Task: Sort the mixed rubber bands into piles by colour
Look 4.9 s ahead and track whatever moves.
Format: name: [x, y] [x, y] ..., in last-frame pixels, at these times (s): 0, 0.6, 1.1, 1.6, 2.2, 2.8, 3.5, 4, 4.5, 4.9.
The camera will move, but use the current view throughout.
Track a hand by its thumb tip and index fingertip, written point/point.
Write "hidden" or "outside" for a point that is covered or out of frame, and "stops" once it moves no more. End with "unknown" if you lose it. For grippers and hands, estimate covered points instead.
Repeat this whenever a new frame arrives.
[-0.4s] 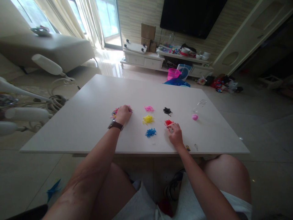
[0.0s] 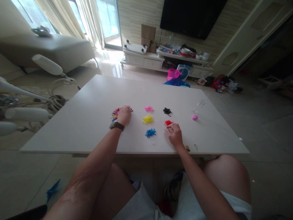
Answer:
black rubber band: hidden [136, 110] [150, 128] [151, 129] [152, 128] [152, 129] [156, 128] [170, 115] hidden hidden
blue rubber band: hidden [135, 110] [150, 130] [152, 131] hidden hidden hidden hidden hidden hidden
left hand: [129, 112]/[130, 113] [136, 111]/[134, 115] [153, 131]/[152, 132] [153, 133]/[153, 133] [152, 129]/[152, 130] [152, 131]/[152, 132] [155, 129]/[155, 130] [151, 119]/[150, 121] [147, 118]/[147, 118] [142, 114]/[142, 114]
right hand: [168, 129]/[166, 129] [168, 129]/[167, 129] [169, 129]/[167, 129] [168, 129]/[167, 129] [168, 129]/[166, 129] [168, 129]/[166, 129] [156, 129]/[156, 129] [172, 111]/[172, 113] [172, 112]/[171, 114] [174, 115]/[173, 117]

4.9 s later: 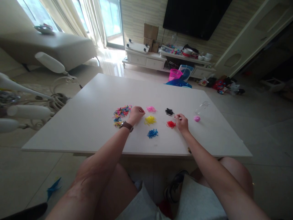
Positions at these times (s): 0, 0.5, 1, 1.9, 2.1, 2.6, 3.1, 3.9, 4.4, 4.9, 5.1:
left hand: [144, 114]/[144, 114] [144, 110]/[145, 107] [124, 104]/[125, 102] [121, 113]/[123, 111] [121, 116]/[123, 113] [124, 111]/[122, 111] [127, 109]/[123, 109] [129, 110]/[125, 111] [126, 109]/[126, 111] [126, 111]/[126, 111] [126, 114]/[124, 115]

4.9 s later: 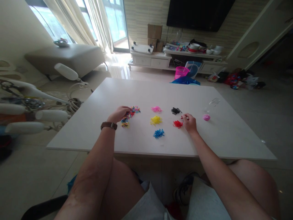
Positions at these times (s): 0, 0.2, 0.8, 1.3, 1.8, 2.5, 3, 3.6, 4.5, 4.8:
left hand: [132, 112]/[132, 112] [132, 115]/[131, 116] [129, 116]/[130, 116] [129, 114]/[129, 114] [129, 114]/[128, 114] [128, 115]/[127, 115] [128, 116]/[127, 116] [129, 119]/[130, 118] [138, 116]/[136, 117] [138, 121]/[139, 120]

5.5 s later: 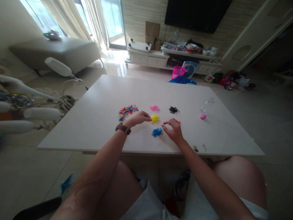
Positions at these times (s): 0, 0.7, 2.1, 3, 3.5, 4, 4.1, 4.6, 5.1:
pink rubber band: [151, 122] [155, 120] [163, 123] [151, 110] [150, 109] hidden hidden hidden hidden
left hand: [153, 121]/[151, 122] [156, 116]/[156, 116] [162, 122]/[163, 120] [151, 113]/[150, 108] [151, 108]/[146, 107] [151, 104]/[150, 102] [149, 103]/[149, 101] [131, 108]/[130, 106] [135, 112]/[135, 111]
right hand: [164, 125]/[164, 126] [178, 121]/[177, 122] [181, 122]/[180, 123] stops

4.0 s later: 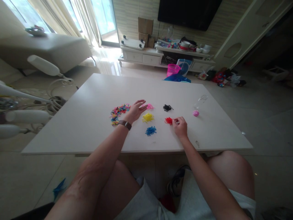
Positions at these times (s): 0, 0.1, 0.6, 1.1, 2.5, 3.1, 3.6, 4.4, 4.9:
red rubber band: hidden hidden hidden hidden hidden hidden hidden [127, 108] [144, 116]
left hand: [144, 103]/[144, 101] [142, 101]/[142, 100] [124, 107]/[123, 105] [129, 111]/[129, 110] [125, 108]/[125, 106] [122, 111]/[123, 109] [121, 112]/[123, 109] [129, 109]/[127, 107] [145, 115]/[143, 114]

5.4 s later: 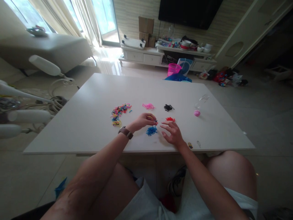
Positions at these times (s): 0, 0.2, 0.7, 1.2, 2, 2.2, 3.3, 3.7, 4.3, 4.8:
red rubber band: [157, 123] [157, 123] [167, 121] [172, 122] hidden hidden hidden hidden hidden hidden
right hand: [162, 132]/[159, 127] [161, 134]/[157, 127] [168, 125]/[165, 121] [174, 121]/[172, 121] [163, 129]/[160, 124] [162, 132]/[158, 123] [161, 134]/[157, 124] stops

